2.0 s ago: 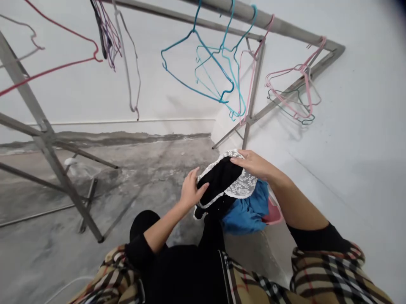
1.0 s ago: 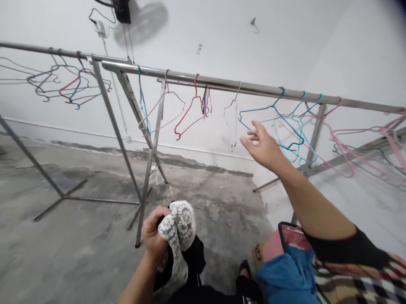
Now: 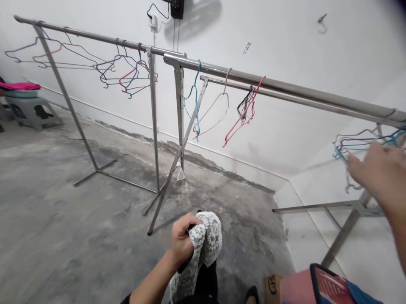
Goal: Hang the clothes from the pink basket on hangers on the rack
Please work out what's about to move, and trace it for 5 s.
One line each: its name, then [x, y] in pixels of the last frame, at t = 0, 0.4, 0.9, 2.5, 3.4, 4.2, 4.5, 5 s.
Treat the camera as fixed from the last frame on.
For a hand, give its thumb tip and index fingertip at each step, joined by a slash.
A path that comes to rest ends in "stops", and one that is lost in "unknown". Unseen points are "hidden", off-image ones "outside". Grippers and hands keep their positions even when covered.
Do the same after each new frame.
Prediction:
black top with white lace collar: [203, 249] [202, 257] [202, 258] [222, 259] [211, 257] [211, 263] [209, 259] [204, 254]
bright blue hanger: [192, 106] [192, 106] [192, 106] [192, 106] [192, 106] [184, 105] [176, 103] [191, 107]
pale pink wire hanger: [214, 110] [214, 110] [215, 111] hidden [332, 145] stops
red hanger: [242, 117] [241, 115] [233, 112] hidden [352, 157] stops
dark teal hanger: [371, 148] [362, 159] stops
left hand: [202, 225]/[201, 231] [202, 236]/[200, 241] [197, 239]/[197, 246] [216, 240]/[216, 245] [208, 239]/[207, 245] [209, 245]/[208, 250] [207, 243]/[206, 249] [202, 238]/[201, 244]
right hand: [352, 151]/[371, 148] [232, 108]/[231, 114] [219, 95]/[215, 98] unknown

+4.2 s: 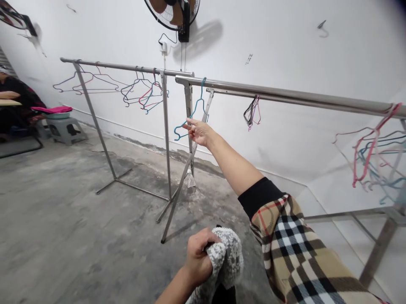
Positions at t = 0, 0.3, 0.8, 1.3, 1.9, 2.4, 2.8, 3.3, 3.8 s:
black top with white lace collar: [225, 260] [223, 257] [217, 253] [215, 247] [218, 245] [245, 235] [281, 241] [325, 274] [318, 266]
bright blue hanger: [193, 117] [187, 116] [199, 118] [192, 109] [233, 153] [281, 240] [300, 254] [352, 261] outside
left hand: [222, 243]/[221, 248] [220, 242]/[219, 248] [215, 237]/[214, 243] [213, 233]/[212, 238] [215, 223]/[215, 225] [253, 206]/[243, 205] [291, 212]/[286, 208] [325, 253]/[312, 255] [327, 241]/[314, 242]
right hand: [185, 118]/[187, 122] [185, 115]/[185, 120] [191, 115]/[191, 119] [193, 106]/[193, 105] [233, 139]/[237, 145] [288, 243]/[279, 239] [293, 248]/[291, 243] [378, 276]/[375, 280] outside

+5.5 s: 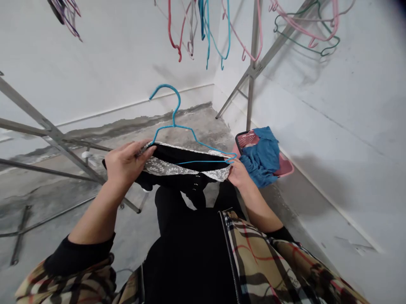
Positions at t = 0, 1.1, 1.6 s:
bright blue hanger: [178, 139] [166, 143] [169, 135]
left hand: [153, 146]/[152, 141] [144, 149]/[144, 147] [143, 145]/[137, 140]

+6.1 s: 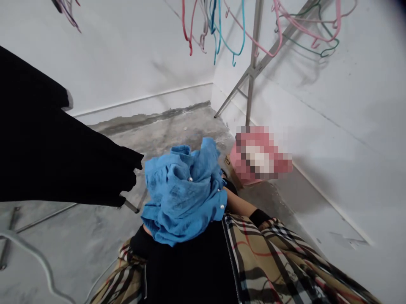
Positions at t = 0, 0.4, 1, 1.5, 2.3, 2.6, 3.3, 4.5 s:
blue ruffled blouse: hidden [202, 178] [208, 161] [190, 172] [171, 171] [181, 173] [210, 167] [157, 195]

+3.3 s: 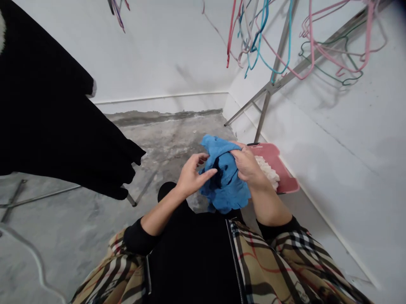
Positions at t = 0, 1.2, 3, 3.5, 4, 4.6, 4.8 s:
blue ruffled blouse: [225, 173] [176, 191] [173, 179] [180, 162] [179, 162] [194, 158] [199, 162]
pale pink wire hanger: [214, 25] outside [185, 84] [225, 171] [227, 171] [220, 176] [223, 173]
left hand: [214, 170]/[208, 158] [181, 153]/[181, 167] [170, 143]/[173, 150] [180, 131]/[178, 134] [177, 136]/[176, 135] [207, 177]/[215, 164] [203, 165]/[208, 155]
right hand: [223, 149]/[217, 149] [237, 9]/[235, 23] [256, 109]/[247, 104] [242, 174]/[239, 167] [242, 175]/[232, 178] [218, 159]/[222, 168] [226, 157]/[230, 165]

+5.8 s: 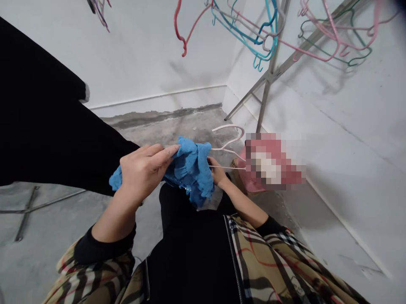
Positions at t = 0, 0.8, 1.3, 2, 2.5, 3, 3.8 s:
blue ruffled blouse: [189, 169] [194, 165] [192, 165] [193, 164] [197, 156] [191, 161] [178, 172]
pale pink wire hanger: [219, 156] [193, 147] [195, 146] [191, 137] [202, 122] [204, 133] [162, 130]
left hand: [171, 156]/[176, 149] [148, 154]/[153, 147] [152, 153]/[157, 148] [156, 141]/[158, 138] [144, 134]/[142, 126] [129, 130]/[123, 128] [197, 143]/[194, 139]
right hand: [206, 163]/[204, 162] [239, 149]/[234, 144] [236, 143]/[228, 139] [225, 143]/[225, 149] [241, 129]/[234, 131] [244, 138]/[238, 138] [201, 140]/[203, 152]

